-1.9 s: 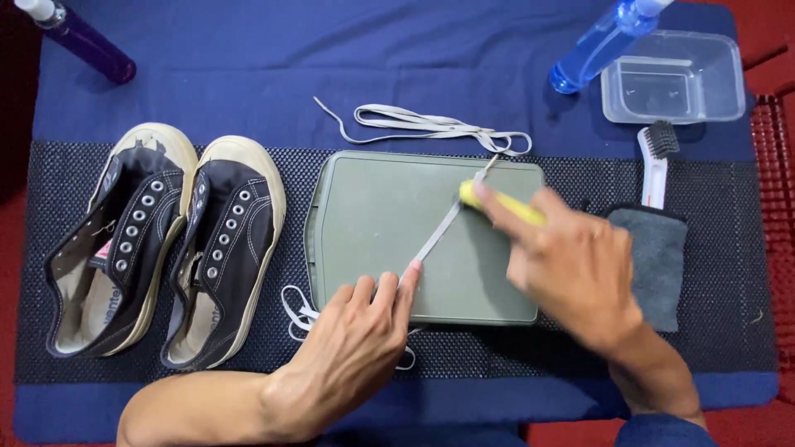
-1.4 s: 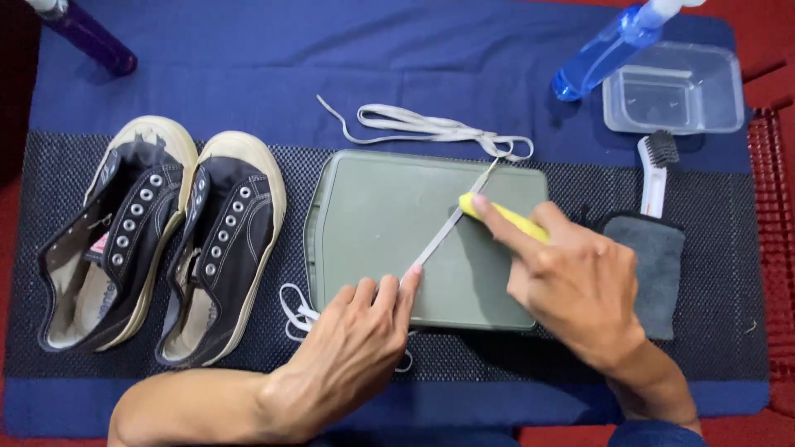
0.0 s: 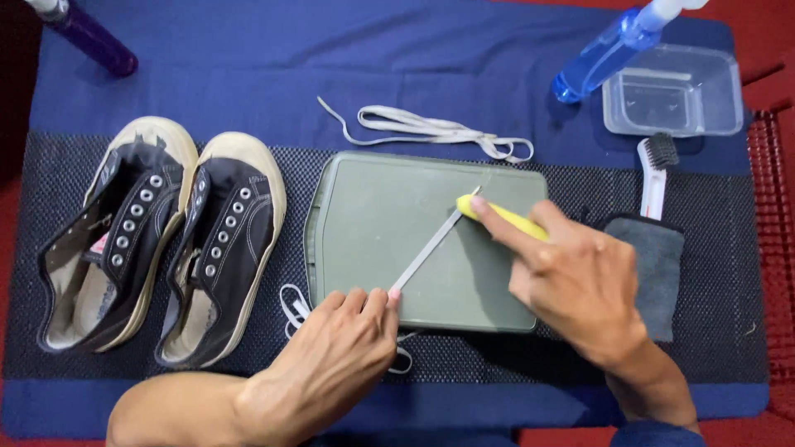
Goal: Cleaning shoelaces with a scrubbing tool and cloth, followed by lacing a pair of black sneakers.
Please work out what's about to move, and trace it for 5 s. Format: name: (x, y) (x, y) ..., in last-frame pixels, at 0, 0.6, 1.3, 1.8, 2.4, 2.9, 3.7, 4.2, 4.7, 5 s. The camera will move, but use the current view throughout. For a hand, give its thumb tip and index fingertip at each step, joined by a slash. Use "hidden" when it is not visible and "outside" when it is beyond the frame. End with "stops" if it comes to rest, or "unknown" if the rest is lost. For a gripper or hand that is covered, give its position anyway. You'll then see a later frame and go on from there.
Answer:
yellow scrub brush: (509, 219) (560, 131) (575, 214) stops
gray and yellow microfiber cloth: (655, 273) (655, 273) (655, 273) (689, 281) (783, 239) (738, 233) (519, 202) (527, 182) (519, 207) (520, 198)
white shoelace: (400, 284) (399, 283) (421, 276) (438, 274) (382, 318) (375, 324) (382, 313) (362, 340) (381, 311) (364, 328)
left hand: (373, 324)/(398, 288) (378, 319)/(392, 291) (398, 307)/(394, 306) (431, 283)/(424, 263) (476, 211)/(459, 196) (444, 209)/(463, 201) (460, 189)/(463, 176) (481, 203)/(477, 194) (460, 194)/(472, 188) (460, 193)/(469, 194)
right hand: (530, 251)/(474, 198) (584, 146)/(565, 117) (640, 252)/(650, 237) (663, 264)/(711, 237) (676, 190)/(714, 175) (621, 160)/(645, 156) (508, 192)/(491, 143) (466, 196)/(466, 160) (473, 207)/(472, 152) (468, 221)/(464, 203)

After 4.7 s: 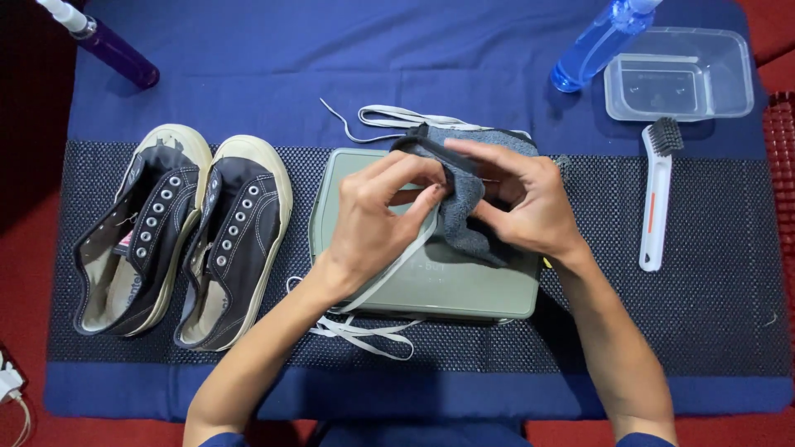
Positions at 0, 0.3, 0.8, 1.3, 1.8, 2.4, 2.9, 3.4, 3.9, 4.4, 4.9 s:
gray and yellow microfiber cloth: (465, 184) (465, 175) (470, 166) (474, 168) (471, 165) (471, 174) (476, 164) (472, 178) (470, 176) (472, 175) (461, 175)
white shoelace: (366, 293) (351, 309) (365, 296) (355, 288) (370, 300) (412, 312) (444, 287) (404, 284) (397, 287) (402, 279) (400, 280)
left hand: (440, 182)/(449, 175) (440, 181)/(447, 181) (436, 190)/(443, 190) (383, 147)/(388, 160) (389, 184)/(410, 150) (269, 124)/(306, 128) (428, 203)/(438, 167) (274, 110)/(282, 126) (412, 209)/(401, 211) (376, 164)/(393, 129) (390, 159)/(378, 186)
right hand: (455, 195)/(450, 141) (449, 207)/(444, 190) (447, 200)/(454, 212) (448, 211)/(448, 214) (461, 205)/(465, 203) (456, 222)/(472, 225) (458, 208)/(468, 207) (466, 226)/(473, 229) (456, 221)/(464, 226) (451, 217)/(462, 222) (453, 215)/(468, 222)

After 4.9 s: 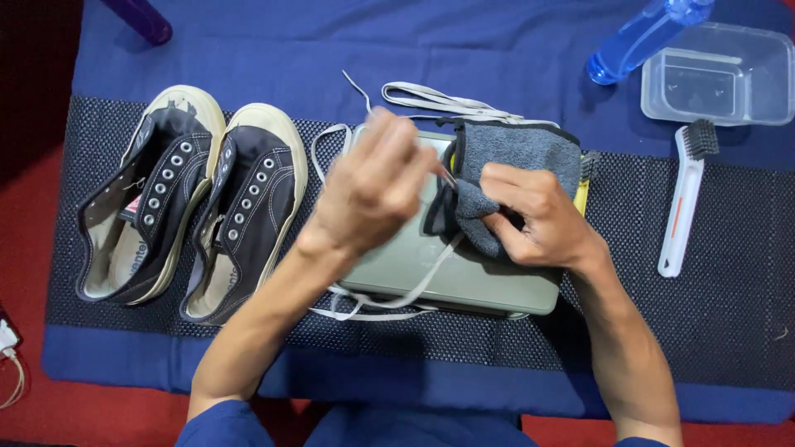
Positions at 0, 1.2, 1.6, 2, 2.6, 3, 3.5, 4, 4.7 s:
white shoelace: (431, 271) (448, 273) (445, 274) (447, 156) (414, 181) (402, 138) (401, 150) (327, 148) (438, 179)
left hand: (432, 140)/(415, 169) (439, 194)/(475, 147) (423, 161)/(432, 177) (401, 142)/(415, 95) (340, 103)/(353, 116) (428, 194)/(440, 188) (345, 125)/(357, 123) (392, 187)/(412, 188) (378, 170)/(407, 135)
right hand: (486, 206)/(503, 214) (487, 208)/(498, 213) (480, 205)/(498, 216) (476, 205)/(490, 216) (479, 209)/(494, 216) (482, 213)/(458, 197) (482, 213)/(484, 216) (482, 210)/(495, 217) (481, 206)/(495, 218)

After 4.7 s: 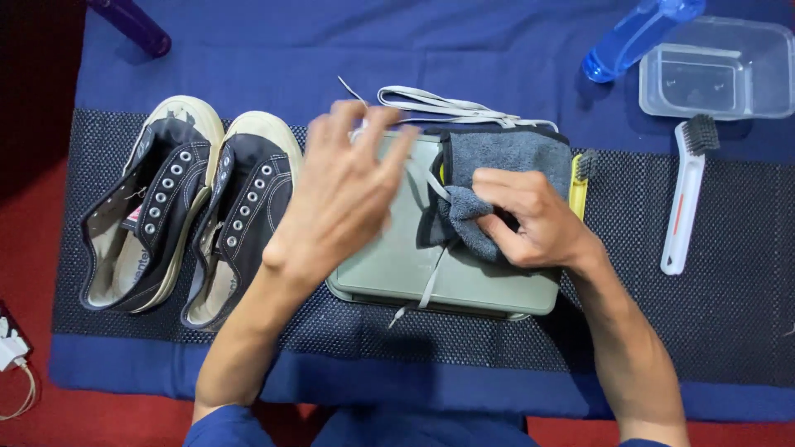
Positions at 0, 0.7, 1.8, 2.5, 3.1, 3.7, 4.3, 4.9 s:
gray and yellow microfiber cloth: (497, 168) (496, 170) (496, 171) (494, 171) (502, 206) (591, 181) (507, 210) (498, 216)
white shoelace: (431, 181) (396, 163) (323, 165) (328, 178) (318, 178) (329, 174) stops
left hand: (371, 174)/(399, 139) (349, 126)/(335, 143) (429, 211)/(459, 154) (360, 127)/(369, 138) (457, 229)/(446, 208) (454, 212)/(477, 210) (503, 194)/(499, 183) (483, 212)/(499, 196)
right hand: (475, 208)/(489, 219) (470, 212)/(487, 223) (473, 210)/(489, 219) (469, 207)/(491, 220) (548, 198)/(558, 136) (722, 148)/(720, 105) (528, 201)/(526, 167) (522, 178)/(510, 171)

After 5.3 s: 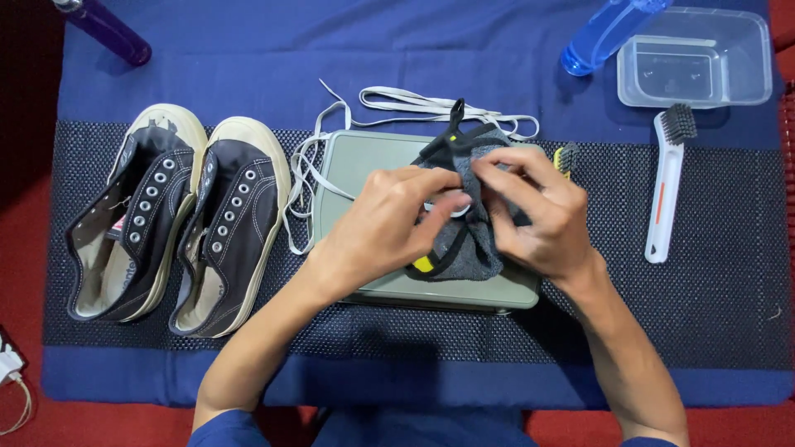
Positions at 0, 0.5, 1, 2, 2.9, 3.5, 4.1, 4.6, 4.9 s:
gray and yellow microfiber cloth: (472, 211) (478, 208) (462, 212) (457, 204) (454, 209) (462, 214) (453, 211) (476, 210) (478, 200)
left hand: (457, 200)/(463, 184) (446, 189)/(459, 178) (434, 194)/(452, 187) (420, 200)/(437, 203) (219, 132)/(285, 138) (456, 190)/(459, 188) (413, 184)/(432, 185) (428, 180)/(427, 190) (449, 191)/(454, 192)
right hand: (486, 179)/(471, 169) (499, 172)/(491, 158) (470, 194)/(459, 172) (479, 199)/(456, 171) (492, 196)/(478, 194) (465, 191)/(468, 200) (462, 205)/(457, 202) (506, 176)/(503, 180) (508, 204)/(501, 198)

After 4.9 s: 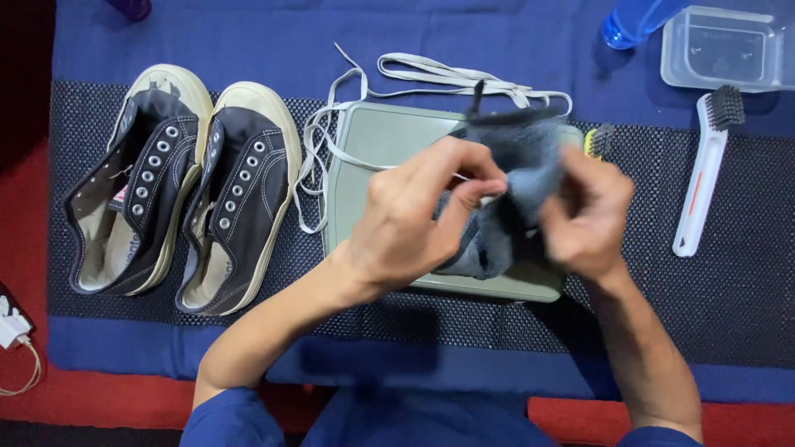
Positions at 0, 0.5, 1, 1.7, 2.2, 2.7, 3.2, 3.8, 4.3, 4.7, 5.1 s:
gray and yellow microfiber cloth: (509, 186) (502, 199) (482, 194) (499, 205) (498, 202) (495, 206) (500, 195) (487, 204) (488, 200) stops
white shoelace: (320, 143) (328, 142) (331, 131) (314, 142) (310, 139) (315, 141) (314, 142) (293, 136) (309, 161) (312, 159) (314, 157)
left hand: (487, 178)/(493, 179) (460, 170)/(488, 190) (420, 142)/(436, 155) (465, 169)/(476, 169) (477, 161)/(468, 159) (494, 185)/(479, 185) (465, 193)/(483, 210) (420, 186)/(421, 191) (471, 181)/(483, 189) (456, 184)/(479, 185) (438, 177)/(469, 184)
right hand: (543, 191)/(535, 185) (508, 200)/(510, 194) (494, 206)/(486, 203) (505, 197)/(493, 185) (517, 186)/(504, 146) (499, 216)/(495, 160) (503, 205)/(497, 220) (508, 187)/(535, 146) (483, 209)/(478, 181) (484, 208)/(492, 188) (494, 210)/(493, 191)

